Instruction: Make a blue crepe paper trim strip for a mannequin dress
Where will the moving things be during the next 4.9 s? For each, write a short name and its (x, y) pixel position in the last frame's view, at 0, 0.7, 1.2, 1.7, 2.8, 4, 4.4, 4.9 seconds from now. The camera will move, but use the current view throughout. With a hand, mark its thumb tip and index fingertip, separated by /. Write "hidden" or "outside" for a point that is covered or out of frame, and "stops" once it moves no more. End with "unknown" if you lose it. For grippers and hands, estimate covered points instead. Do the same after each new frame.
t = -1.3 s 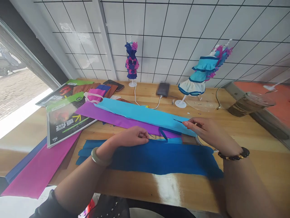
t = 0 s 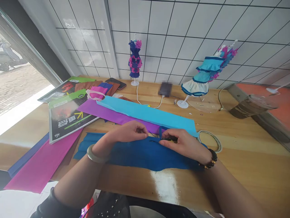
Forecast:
dark blue crepe paper sheet: (143, 153) (141, 152) (141, 152) (141, 152) (142, 151) (161, 153) (161, 153) (163, 152)
yellow and black thread snips: (165, 139) (163, 140) (162, 140) (162, 141) (165, 143) (190, 126) (179, 133) (176, 129)
left hand: (148, 136)/(147, 140) (148, 136)/(147, 139) (148, 136)/(145, 140) (147, 136)/(145, 140) (145, 134)/(145, 136) (144, 143)/(145, 142) (144, 143)/(145, 141) (150, 141)/(151, 137)
right hand: (161, 141)/(162, 142) (156, 142)/(161, 143) (156, 142)/(162, 145) (155, 142)/(162, 145) (162, 150)/(160, 138) (185, 131)/(186, 132) (173, 138)/(174, 138) (172, 133)/(173, 135)

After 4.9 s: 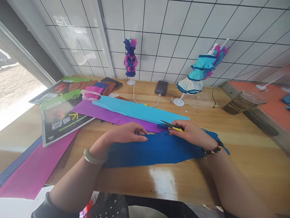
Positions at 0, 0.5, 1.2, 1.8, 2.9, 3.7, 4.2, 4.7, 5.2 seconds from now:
dark blue crepe paper sheet: (161, 150) (158, 145) stops
yellow and black thread snips: (173, 127) (179, 130) (177, 134) (172, 133) (169, 136) stops
left hand: (148, 140)/(148, 136) (149, 133)/(145, 139) (150, 137)/(147, 141) (151, 134)/(148, 139) (156, 136)/(153, 139) (155, 138)/(155, 139) (153, 137)/(153, 138) (147, 143)/(150, 143) (146, 146)/(146, 146)
right hand: (169, 131)/(170, 133) (172, 133)/(169, 130) (172, 137)/(175, 137) (169, 135)/(173, 136) (166, 139)/(168, 139) stops

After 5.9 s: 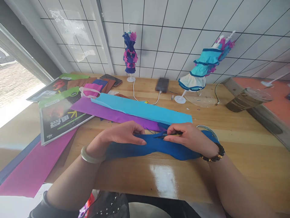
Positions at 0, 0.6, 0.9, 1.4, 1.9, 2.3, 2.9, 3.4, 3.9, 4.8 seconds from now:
dark blue crepe paper sheet: (157, 145) (158, 145) (157, 146) (157, 148) (157, 149) (156, 148) (156, 149) (156, 149) (161, 144) (169, 139)
yellow and black thread snips: (169, 135) (168, 137) (166, 137) (163, 137) (161, 137) (161, 137) (161, 137) (162, 137) (182, 131) (185, 118)
left hand: (146, 144)/(145, 144) (147, 141)/(145, 143) (147, 141)/(143, 144) (142, 144)/(138, 143) (142, 144)/(136, 143) (142, 143)/(136, 143) (142, 143)/(135, 142) (141, 143)/(137, 143) (142, 140)/(136, 141) (145, 130)/(142, 132)
right hand: (164, 138)/(169, 138) (163, 140)/(167, 138) (160, 140)/(163, 138) (157, 141)/(161, 139) (155, 141)/(159, 139) (155, 141)/(159, 138) (154, 141)/(160, 140) (156, 140)/(160, 138) (177, 137)/(175, 132) (179, 125)/(182, 126)

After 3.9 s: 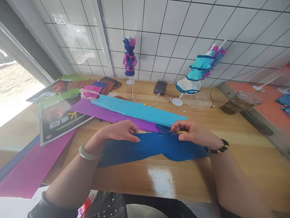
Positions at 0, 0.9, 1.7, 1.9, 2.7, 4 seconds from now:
dark blue crepe paper sheet: (159, 144) (166, 139) (167, 144) (167, 143) (164, 136) (161, 133)
yellow and black thread snips: (179, 132) (181, 120) (168, 126) (169, 125) (168, 121) (170, 118)
left hand: (140, 141)/(135, 142) (143, 131)/(141, 133) (138, 128)/(136, 129) (135, 121)/(132, 121) (127, 105)/(127, 107) (117, 101)/(139, 101)
right hand: (173, 137)/(172, 133) (175, 126)/(178, 127) (163, 132)/(166, 133) (164, 132)/(167, 132) (161, 126)/(164, 127) (160, 123)/(164, 124)

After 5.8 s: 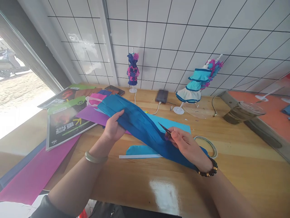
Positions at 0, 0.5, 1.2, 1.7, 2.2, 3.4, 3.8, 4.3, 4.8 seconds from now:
dark blue crepe paper sheet: (150, 134) (153, 143) (165, 159) (164, 159) (165, 157) (162, 155) stops
yellow and black thread snips: (166, 130) (169, 130) (174, 143) (172, 145) (170, 139) (169, 145) (167, 144) (165, 144) (164, 145)
left hand: (124, 110)/(129, 109) (131, 116)/(137, 114) (126, 114)/(133, 120) (138, 148)/(129, 154) (145, 139)/(134, 144) (147, 141)/(135, 144) (148, 143)/(142, 148) (147, 143)/(146, 144) (147, 144)/(148, 145)
right hand: (170, 131)/(171, 141) (159, 135)/(165, 137) (170, 151)/(172, 150) (167, 151)/(169, 150) (163, 144)/(165, 144) (167, 146)/(173, 152) (163, 146)/(169, 153) (160, 144)/(168, 152) (158, 145)/(166, 153)

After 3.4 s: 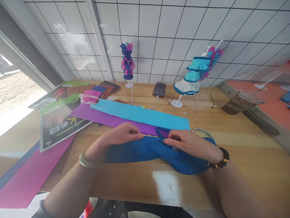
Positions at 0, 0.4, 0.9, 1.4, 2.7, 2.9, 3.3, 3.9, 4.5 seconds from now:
yellow and black thread snips: (168, 139) (165, 139) (163, 138) (163, 140) (162, 140) (162, 140) (162, 140) (160, 139) (159, 138)
left hand: (145, 137)/(132, 140) (145, 139)/(140, 144) (145, 139)/(144, 140) (145, 140)/(146, 140) (142, 139)/(144, 141) (141, 140)/(142, 142) (141, 141)/(143, 141) (141, 142)/(144, 141) (139, 142)/(147, 135)
right hand: (165, 141)/(171, 146) (161, 141)/(168, 148) (158, 139)/(167, 147) (156, 140)/(165, 148) (156, 141)/(166, 148) (156, 141)/(166, 148) (156, 141)/(166, 148) (155, 140)/(163, 148) (154, 139)/(162, 146)

